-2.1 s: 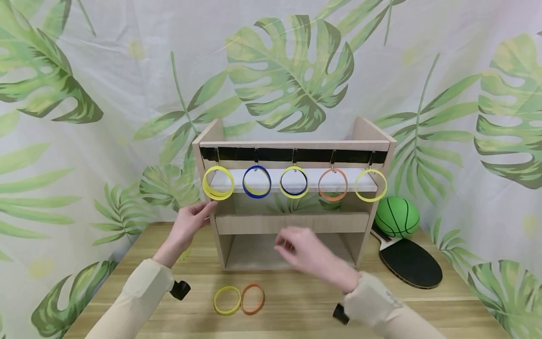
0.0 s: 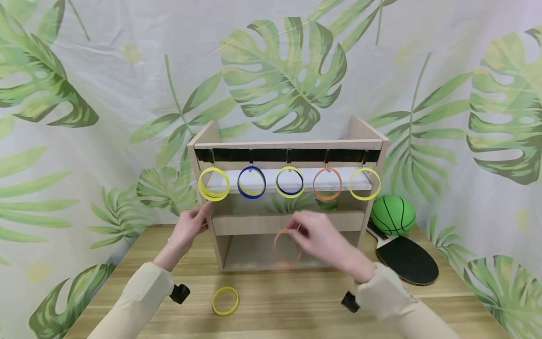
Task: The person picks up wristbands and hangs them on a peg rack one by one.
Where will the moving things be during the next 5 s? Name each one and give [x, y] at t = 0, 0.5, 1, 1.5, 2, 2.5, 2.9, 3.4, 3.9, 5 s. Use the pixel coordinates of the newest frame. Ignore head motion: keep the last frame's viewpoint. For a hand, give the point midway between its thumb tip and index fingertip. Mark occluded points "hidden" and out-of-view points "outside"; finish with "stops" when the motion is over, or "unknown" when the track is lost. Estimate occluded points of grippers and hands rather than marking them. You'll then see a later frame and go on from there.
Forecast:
orange wristband: [287, 247] [323, 189] [329, 184] stops
yellow wristband: [225, 301] [225, 301] [225, 301] [225, 301] [225, 301] [225, 301] [225, 300] [242, 302] [286, 259] [362, 182]
right hand: [278, 230] [316, 175] [321, 170] [316, 180] [255, 265] [234, 290] [226, 295] [237, 285] [281, 245] [360, 169]

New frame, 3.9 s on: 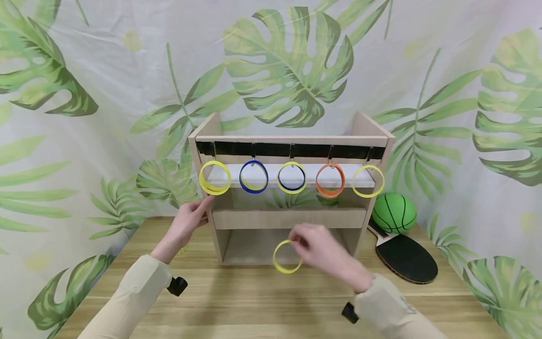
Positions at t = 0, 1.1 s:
yellow wristband: [287, 256] [367, 180]
right hand: [282, 241] [364, 167]

